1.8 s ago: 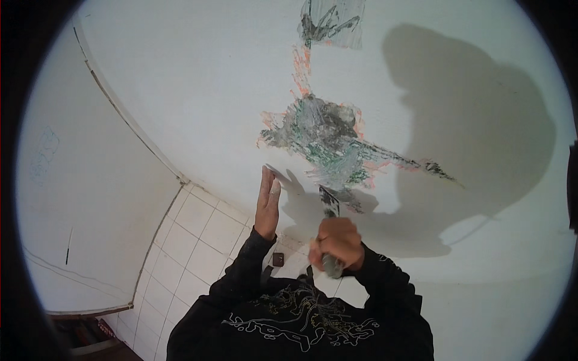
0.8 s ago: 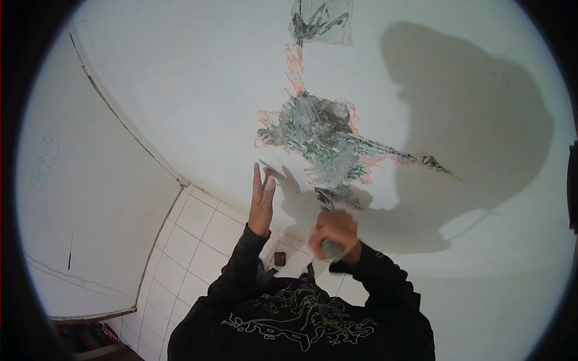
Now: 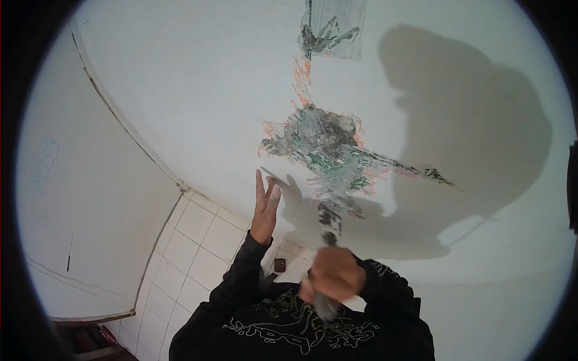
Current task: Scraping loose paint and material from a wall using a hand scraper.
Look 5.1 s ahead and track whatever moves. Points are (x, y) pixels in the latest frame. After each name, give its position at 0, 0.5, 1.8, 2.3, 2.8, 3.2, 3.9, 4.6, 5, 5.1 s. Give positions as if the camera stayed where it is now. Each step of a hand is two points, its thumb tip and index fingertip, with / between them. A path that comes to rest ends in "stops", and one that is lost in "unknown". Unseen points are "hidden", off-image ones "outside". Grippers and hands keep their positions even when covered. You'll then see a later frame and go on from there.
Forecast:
metal hand scraper with grey handle: (330, 251) (307, 258) (299, 210) (298, 210) (303, 210) (302, 215) (339, 225) (335, 223) stops
left hand: (278, 190)/(259, 171) (300, 222)/(312, 221) (322, 197)/(328, 207) (317, 199)/(324, 206) (320, 198)/(328, 206) (318, 203)/(325, 211) (324, 200)/(339, 206) (320, 198)/(337, 208) (317, 196)/(333, 205) (318, 195)/(334, 203)
right hand: (310, 276)/(324, 280) (290, 287)/(284, 285) (291, 223)/(295, 222) (290, 224)/(292, 225) (286, 227)/(289, 227) (292, 229)/(294, 228) (343, 252)/(352, 241) (344, 250)/(351, 236) (340, 250)/(348, 235) (344, 247)/(352, 231)

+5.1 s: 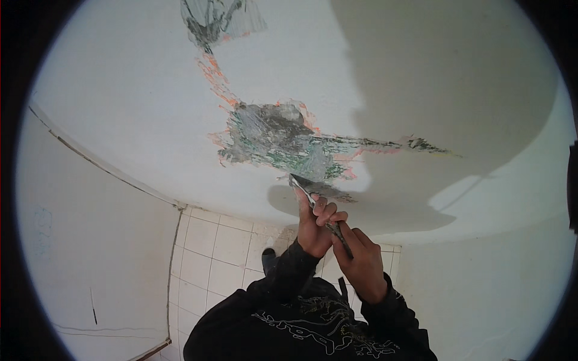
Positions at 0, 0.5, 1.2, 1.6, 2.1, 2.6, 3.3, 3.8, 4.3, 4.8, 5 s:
metal hand scraper with grey handle: (322, 214) (321, 212) (318, 217) (319, 215) (313, 209) (313, 208) (366, 256) (281, 223) (277, 211) (287, 221) (293, 212)
left hand: (295, 193)/(313, 198) (294, 191)/(315, 198) (292, 195)/(313, 204) (294, 192)/(309, 201) (287, 190)/(304, 197) (288, 191)/(306, 199) (303, 245)/(315, 236) (195, 157)/(189, 151) (192, 160)/(182, 159) stops
right hand: (336, 242)/(341, 223) (334, 240)/(340, 223) (332, 248)/(338, 230) (332, 245)/(338, 228) (328, 237)/(331, 219) (329, 236)/(333, 220) (415, 274)/(401, 258) (267, 221)/(278, 240) (274, 214)/(291, 231) (285, 235)/(301, 239) (286, 205)/(294, 215)

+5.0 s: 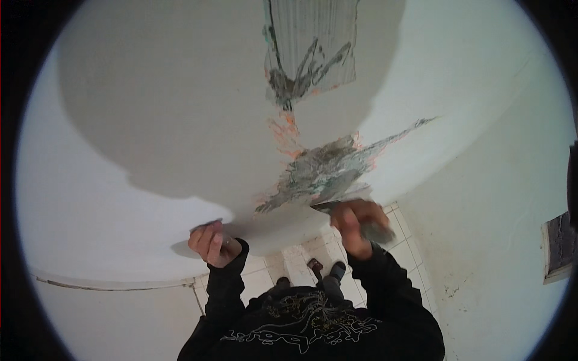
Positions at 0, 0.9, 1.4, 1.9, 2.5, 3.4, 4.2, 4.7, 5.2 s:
metal hand scraper with grey handle: (352, 219) (357, 220) (359, 221) (362, 238) (354, 224) (370, 231) (352, 208) (350, 222) (354, 233)
right hand: (347, 217)/(352, 222) (353, 226)/(367, 224) (355, 215)/(364, 222) (354, 240)/(353, 234) (355, 226)/(357, 240) (355, 238)/(357, 240) (348, 211)/(348, 220) (347, 227)/(344, 231) (349, 227)/(350, 231)

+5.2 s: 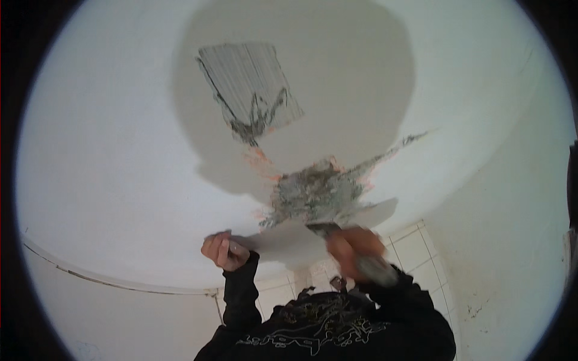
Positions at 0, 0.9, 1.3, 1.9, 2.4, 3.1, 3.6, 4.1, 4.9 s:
metal hand scraper with grey handle: (349, 249) (358, 254) (347, 240) (360, 258) (348, 255) (350, 257) (323, 235) (340, 250) (324, 226)
left hand: (231, 244)/(222, 239) (232, 242)/(225, 238) (229, 242)/(223, 238) (232, 245)/(224, 240) (230, 245)/(222, 240) (240, 236)/(231, 234) (243, 237)/(232, 234) (249, 243)/(239, 240) (253, 230)/(219, 218)
right hand: (342, 243)/(346, 246) (338, 238)/(336, 248) (342, 248)/(343, 255) (370, 277)/(371, 279) (328, 255)/(328, 261) (360, 279)/(358, 276) (330, 252)/(337, 257) (336, 252)/(346, 257) (311, 232)/(318, 241)

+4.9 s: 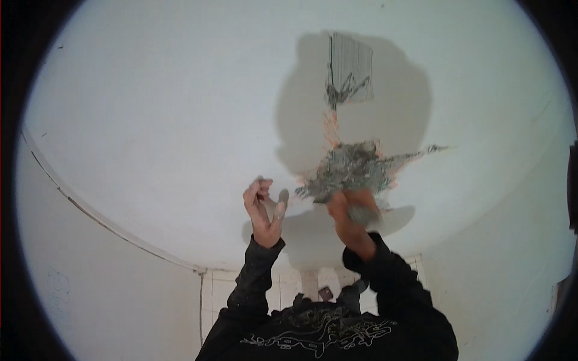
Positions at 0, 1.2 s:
metal hand scraper with grey handle: (347, 208) (350, 220)
right hand: (335, 209)/(338, 220) (343, 232)/(353, 238)

